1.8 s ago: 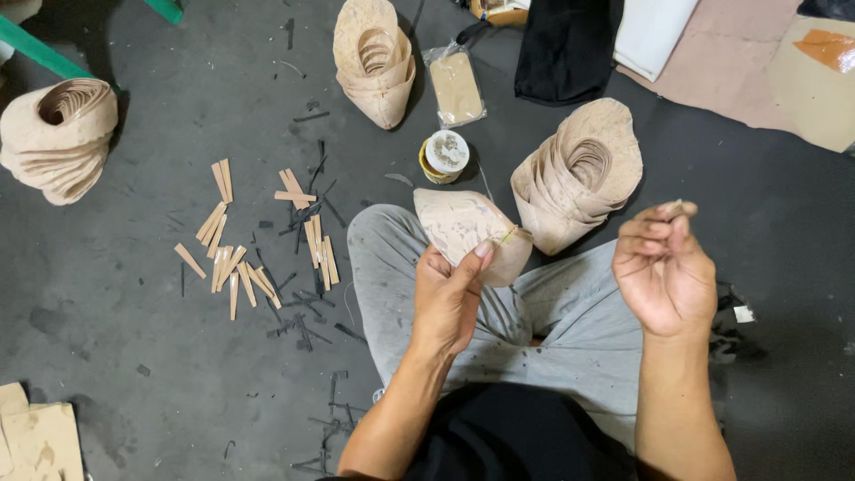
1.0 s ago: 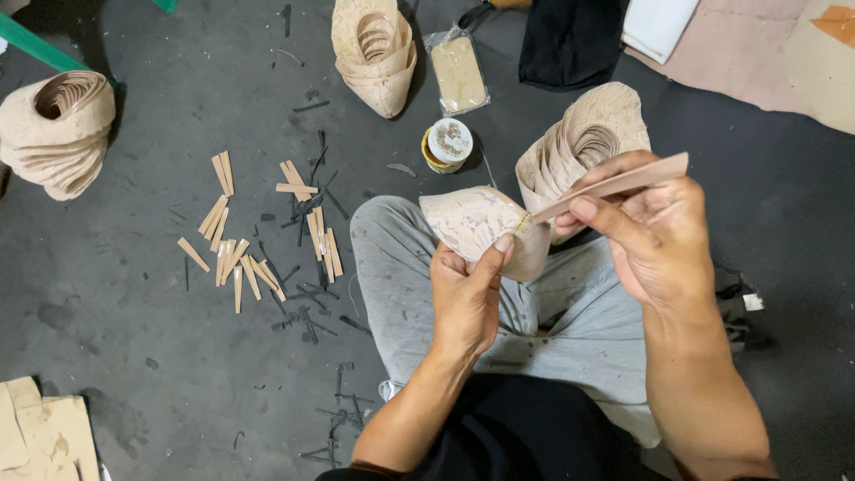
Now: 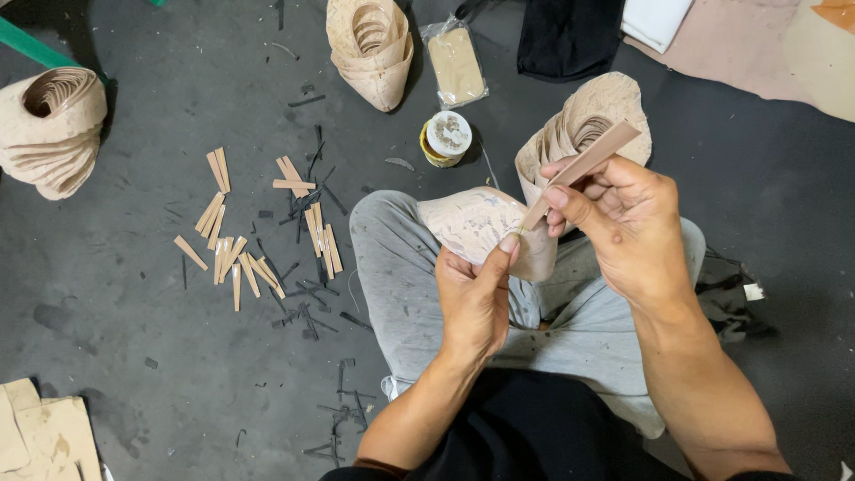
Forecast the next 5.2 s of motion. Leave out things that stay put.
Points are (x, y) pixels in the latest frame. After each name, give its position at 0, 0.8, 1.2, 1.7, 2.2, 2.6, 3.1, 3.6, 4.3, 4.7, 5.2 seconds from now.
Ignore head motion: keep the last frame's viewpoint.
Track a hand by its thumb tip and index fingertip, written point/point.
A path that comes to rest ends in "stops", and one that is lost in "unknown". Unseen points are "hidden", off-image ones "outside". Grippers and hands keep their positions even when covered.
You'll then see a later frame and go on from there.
beige lace shoe upper: (484, 227) (473, 230) (472, 227) (473, 223) (478, 224) (476, 211) (484, 198) (499, 192) (757, 74) (729, 112) (674, 179)
tan tapered strip: (580, 171) (565, 176) (565, 179) (580, 195) (553, 167) (569, 156) (559, 166) (533, 140) (520, 219) (505, 281) (540, 252)
left hand: (506, 242)/(492, 218) (508, 240)/(490, 219) (512, 237)/(496, 219) (517, 241)/(494, 219) (516, 237)/(499, 209) (516, 228)/(497, 199) (522, 235)/(507, 199) (502, 204)/(492, 182) (513, 216)/(538, 184) (519, 238)/(535, 209) (503, 231)/(515, 214)
right hand: (552, 192)/(549, 170) (540, 200)/(536, 174) (540, 202)/(534, 180) (555, 204)/(552, 191) (531, 183)/(529, 178) (543, 175)/(543, 167) (538, 187)/(534, 181) (657, 141)/(690, 102) (670, 230)/(659, 213) (714, 278)/(651, 265) (720, 227)/(632, 230)

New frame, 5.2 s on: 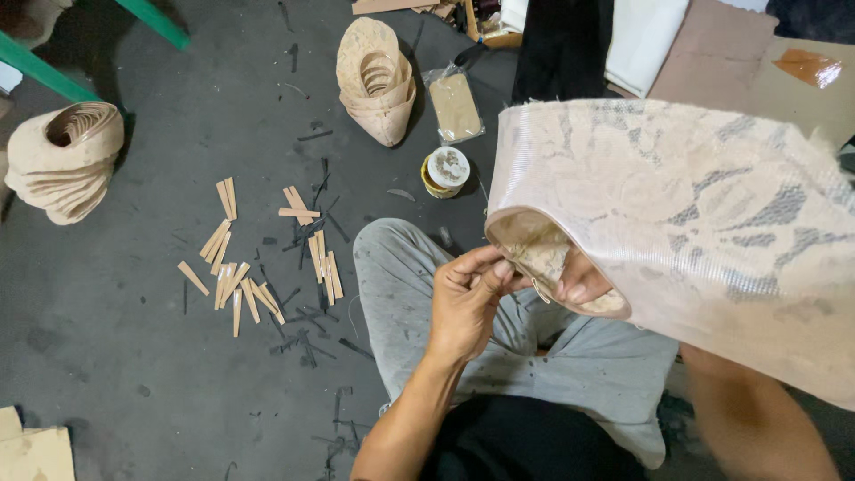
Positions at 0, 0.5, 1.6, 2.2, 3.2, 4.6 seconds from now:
beige lace shoe upper: (655, 220) (536, 351) (617, 358) (618, 374) (578, 368) (571, 380)
tan tapered strip: (537, 285) hidden (513, 349) (506, 343) hidden (561, 282)
left hand: (502, 264)/(513, 249) (478, 293)/(510, 265) (526, 313)/(523, 272) (519, 301)/(524, 273) (530, 289)/(530, 255) (530, 297)/(532, 280)
right hand: (695, 263)/(619, 265) (606, 352)/(548, 362) (588, 353)/(581, 304) (619, 303)/(652, 287) (574, 264)/(572, 237) (600, 295)/(593, 269)

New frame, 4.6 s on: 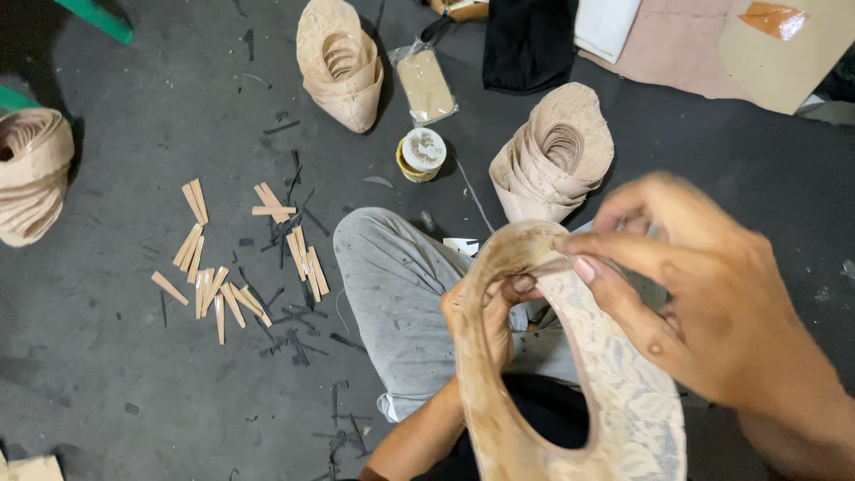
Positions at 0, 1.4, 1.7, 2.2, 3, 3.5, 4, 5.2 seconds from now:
beige lace shoe upper: (568, 361) (580, 361) (591, 371) (596, 373) (594, 371) (578, 383) (583, 371) (604, 379)
tan tapered strip: (550, 262) (561, 247) (553, 247) (563, 263) (566, 264) (558, 273) (551, 282) (555, 264)
left hand: (519, 278)/(520, 261) (526, 272)/(522, 251) (523, 273)/(517, 265) (542, 281)/(540, 261) (560, 274)/(556, 263) (536, 281)/(555, 281) (518, 279)/(536, 263) (542, 274)/(550, 263)
right hand: (592, 274)/(583, 247) (563, 252)/(596, 244) (558, 251)/(580, 245) (574, 272)/(597, 265) (572, 275)/(595, 265) (588, 291)/(604, 277) (578, 303)/(594, 288) (563, 285)/(577, 269)

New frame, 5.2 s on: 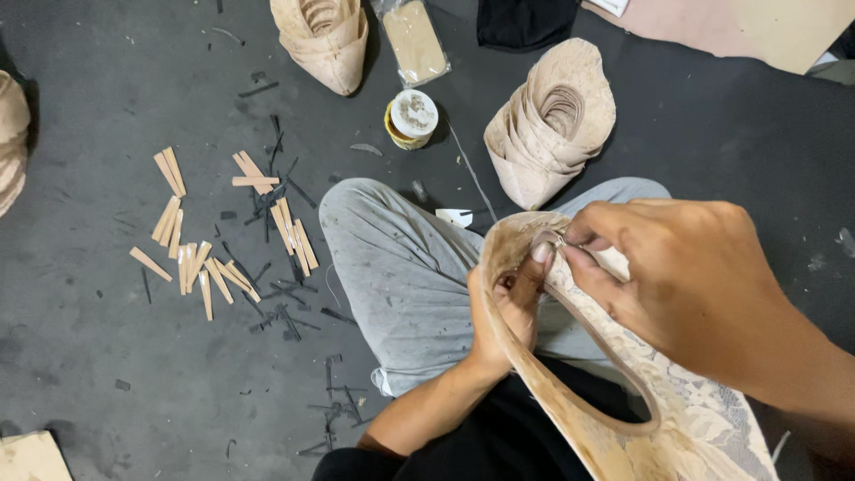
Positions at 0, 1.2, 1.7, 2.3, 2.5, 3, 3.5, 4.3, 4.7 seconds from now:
beige lace shoe upper: (608, 361) (569, 306) (535, 358) (508, 406) (509, 390) (519, 298) (448, 233) (534, 287) (538, 215)
tan tapered strip: (558, 240) hidden hidden hidden hidden hidden (461, 131) hidden hidden
left hand: (544, 250)/(552, 239) (524, 257)/(525, 237) (496, 316)/(498, 290) (480, 401)/(480, 374) (472, 375)/(472, 348) (476, 268)/(480, 255) (461, 186)/(455, 178) (487, 176)/(491, 171) (458, 175)/(467, 158)
right hand: (568, 264)/(584, 247) (532, 222)/(547, 200) (533, 301)/(519, 270) (537, 345)/(520, 324) (538, 344)/(519, 304) (541, 233)/(516, 216) (522, 91)/(514, 41) (502, 152)/(500, 126) (548, 129)/(519, 110)

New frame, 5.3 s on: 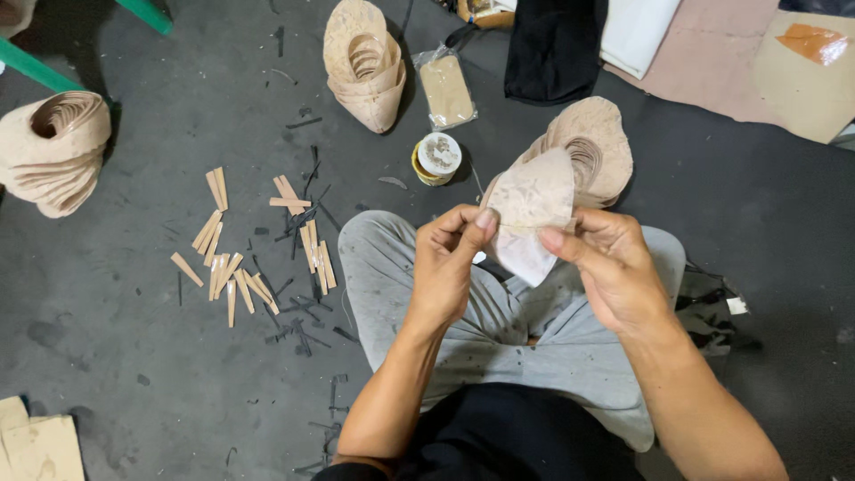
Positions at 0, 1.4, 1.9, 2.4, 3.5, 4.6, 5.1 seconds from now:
beige lace shoe upper: (532, 214) (550, 229) (511, 221) (440, 30) (356, 74) stops
tan tapered strip: (524, 230) (532, 246) hidden hidden hidden hidden hidden
beige lace shoe upper: (588, 147) (588, 147) (588, 147) (588, 147) (579, 154) (620, 104) (461, 194)
left hand: (486, 220)/(498, 225) (521, 221)/(522, 238) (503, 247)/(511, 238) (339, 189)/(320, 173) (361, 204)/(361, 198) (546, 225)/(545, 182) (447, 208)/(449, 204)
right hand: (553, 241)/(539, 224) (562, 256)/(540, 245) (534, 244)/(521, 234) (417, 49)/(426, 48) (560, 159)/(561, 148) (640, 84)/(650, 77) (544, 258)/(535, 247)

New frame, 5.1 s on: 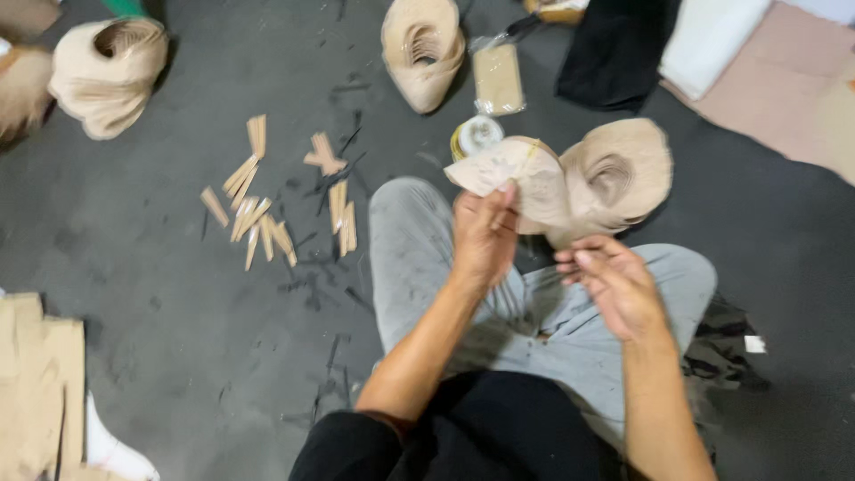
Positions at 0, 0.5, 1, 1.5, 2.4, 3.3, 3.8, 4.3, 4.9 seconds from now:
beige lace shoe upper: (510, 180) (429, 245) (412, 224) (405, 223) (410, 222) (410, 222) (423, 245) (535, 200) (531, 191)
tan tapered strip: (325, 162) (325, 162) (325, 162) (320, 158) (311, 150) (584, 215) (477, 222) (680, 163) (694, 155)
left hand: (504, 186)/(506, 183) (411, 288)/(414, 261) (322, 180)/(323, 178) (325, 153)/(319, 143) (315, 143)/(306, 138) (419, 252)/(399, 232) (422, 271)/(426, 251) (542, 222)/(543, 187) (543, 207)/(540, 179)
right hand: (587, 256)/(579, 243) (437, 274)/(444, 238) (397, 308)/(390, 290) (404, 296)/(391, 263) (455, 247)/(450, 218) (561, 221)/(550, 217) (471, 238)/(462, 223) (635, 186)/(648, 154) (641, 185)/(654, 153)

